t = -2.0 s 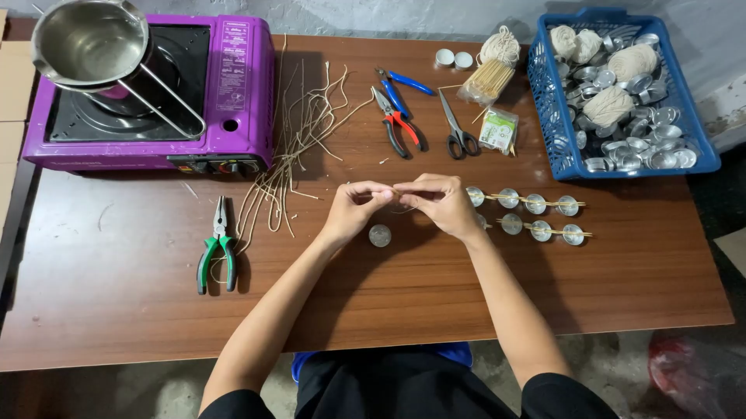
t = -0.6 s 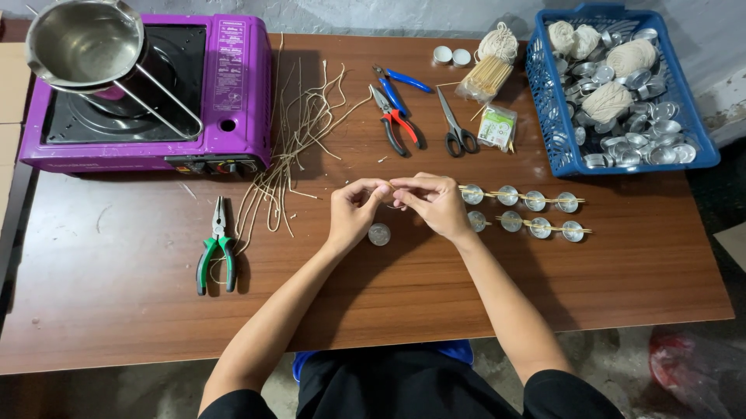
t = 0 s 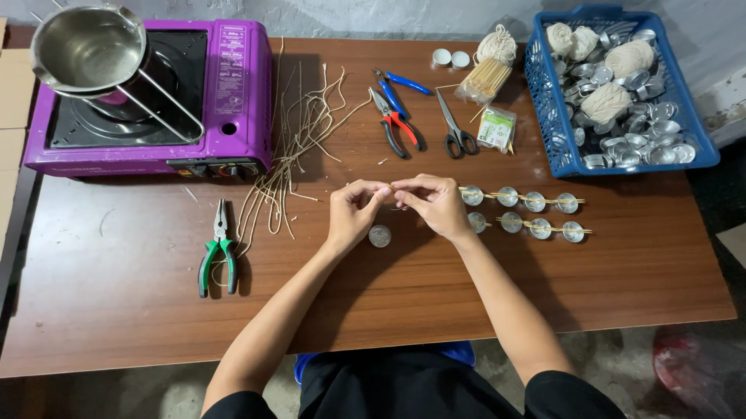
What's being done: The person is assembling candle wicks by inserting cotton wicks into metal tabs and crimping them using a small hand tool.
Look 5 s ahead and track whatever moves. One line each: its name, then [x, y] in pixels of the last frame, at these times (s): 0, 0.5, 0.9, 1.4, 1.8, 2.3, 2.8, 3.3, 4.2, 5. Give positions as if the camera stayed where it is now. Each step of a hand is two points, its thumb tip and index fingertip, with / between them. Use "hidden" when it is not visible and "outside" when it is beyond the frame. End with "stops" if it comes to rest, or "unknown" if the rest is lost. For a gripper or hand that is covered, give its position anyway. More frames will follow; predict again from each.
thin wooden stick pair (wick holder): [390, 189] [392, 187] [390, 186] [389, 184] [389, 185] [392, 186] [396, 187] [385, 200] [397, 183] [382, 205]
left hand: [391, 190]/[390, 186] [401, 188]/[399, 183] [395, 190]/[392, 184] [389, 190]/[389, 186] [388, 192]/[386, 187] [392, 192]/[389, 186] [394, 206]/[393, 199] [381, 193]/[380, 190] [395, 199]/[395, 185] [375, 194]/[361, 195]
right hand: [395, 194]/[392, 184] [399, 191]/[390, 190] [396, 190]/[389, 184] [395, 188]/[390, 182] [394, 189]/[390, 184] [396, 186]/[393, 184] [401, 184]/[399, 184] [387, 197]/[387, 200] [400, 182]/[399, 181] [386, 205]/[384, 197]

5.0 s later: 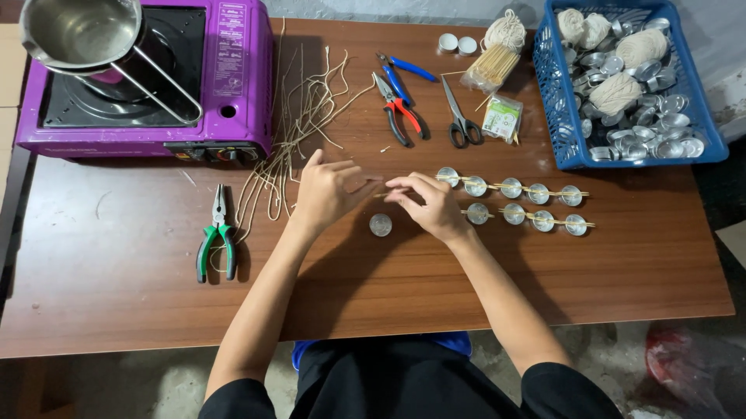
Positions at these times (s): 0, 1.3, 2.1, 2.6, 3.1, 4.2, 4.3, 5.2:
thin wooden stick pair (wick holder): [384, 193] [388, 190] [387, 189] [402, 180] [397, 181] [391, 187] [387, 188] [387, 192]
left hand: [376, 182]/[362, 182] [379, 185]/[366, 186] [377, 187]/[369, 192] [393, 190]/[397, 184] [393, 187]/[397, 181] [379, 184]/[369, 192] [377, 183]/[363, 186] [364, 181]/[361, 187]
right hand: [388, 193]/[385, 185] [390, 193]/[393, 178] [389, 189]/[393, 187] [405, 180]/[412, 166] [401, 178]/[400, 178] [395, 185]/[396, 188] stops

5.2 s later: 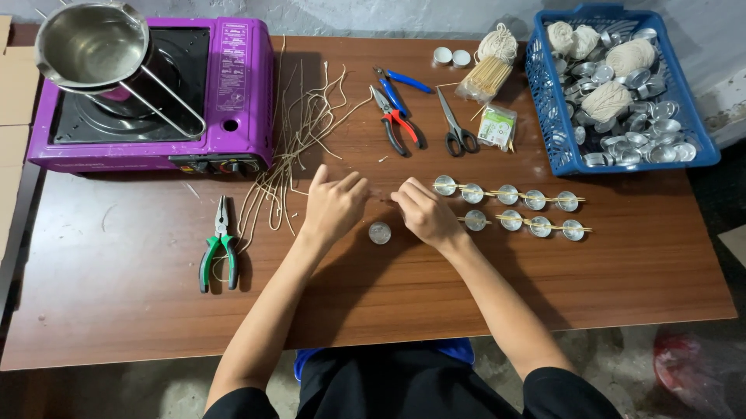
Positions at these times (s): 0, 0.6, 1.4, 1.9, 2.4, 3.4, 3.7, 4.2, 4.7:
thin wooden stick pair (wick holder): [386, 200] [392, 183] [380, 207] [393, 188] [389, 197] [385, 189] [386, 190] [385, 190] [390, 182]
left hand: [363, 189]/[360, 196] [382, 191]/[369, 200] [375, 202]/[378, 201] [386, 192]/[392, 187] [389, 194]/[388, 187] [384, 189]/[384, 190] [381, 192]/[382, 193] [381, 192]/[383, 190] [387, 189]/[387, 180]
right hand: [394, 193]/[393, 200] [395, 186]/[395, 185] [384, 204]/[387, 205] [397, 191]/[396, 193] [386, 196]/[385, 196] [398, 188]/[390, 190] [397, 191]/[388, 191] [393, 192]/[385, 191] [391, 188]/[391, 178]

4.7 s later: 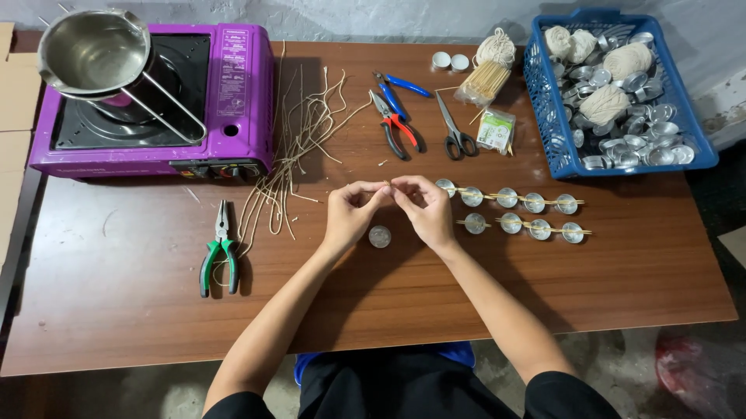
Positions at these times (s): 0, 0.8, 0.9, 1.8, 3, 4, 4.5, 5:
thin wooden stick pair (wick holder): [390, 186] [373, 171] [365, 173] [370, 170] stops
red and black handled pliers: [393, 122] [393, 122] [393, 122] [401, 118] [394, 204] stops
left hand: [387, 193]/[387, 184] [371, 177]/[377, 169] [365, 176]/[372, 165] [369, 175]/[367, 163] [373, 180]/[367, 165] [371, 174]/[370, 173] stops
right hand: [391, 192]/[391, 182] [396, 187]/[399, 168] [410, 162]/[412, 151] [407, 130]/[419, 140] [396, 218]/[406, 225] [393, 213]/[399, 217] [392, 214]/[402, 221] [395, 212]/[404, 220]

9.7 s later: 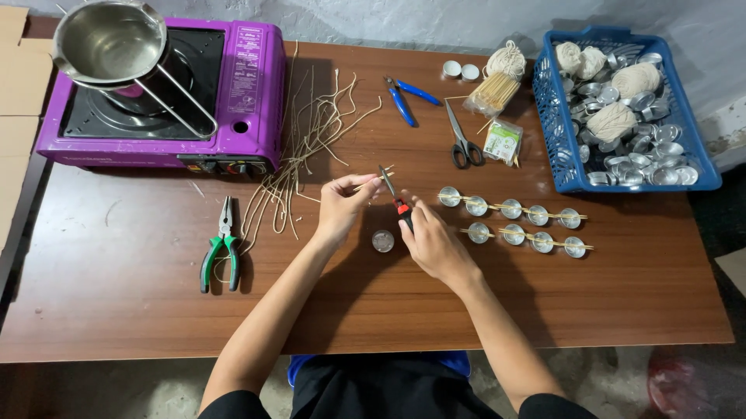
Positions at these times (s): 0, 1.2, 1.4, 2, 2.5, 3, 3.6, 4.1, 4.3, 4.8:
thin wooden stick pair (wick holder): [380, 177] [380, 177] [380, 177] [379, 176] [380, 178] [380, 175] [363, 177] [368, 187] [366, 193] [366, 195]
red and black handled pliers: [401, 207] [403, 209] [402, 208] [402, 208] [403, 208] [405, 207] [413, 139] [403, 129] stops
left hand: [383, 180]/[379, 173] [382, 182]/[379, 175] [383, 181]/[379, 173] [380, 180]/[377, 172] [381, 182]/[378, 175] [377, 179]/[376, 173] [367, 177]/[363, 173] [376, 191]/[376, 181] [374, 196]/[372, 188] [369, 199]/[362, 192]
right hand: [393, 217]/[407, 217] [399, 224]/[412, 226] [391, 220]/[409, 219] [395, 220]/[410, 222] [400, 223]/[414, 225] [402, 222]/[414, 225] [412, 150]/[428, 146] [398, 150]/[418, 141] [406, 151]/[418, 139] [407, 141]/[413, 131]

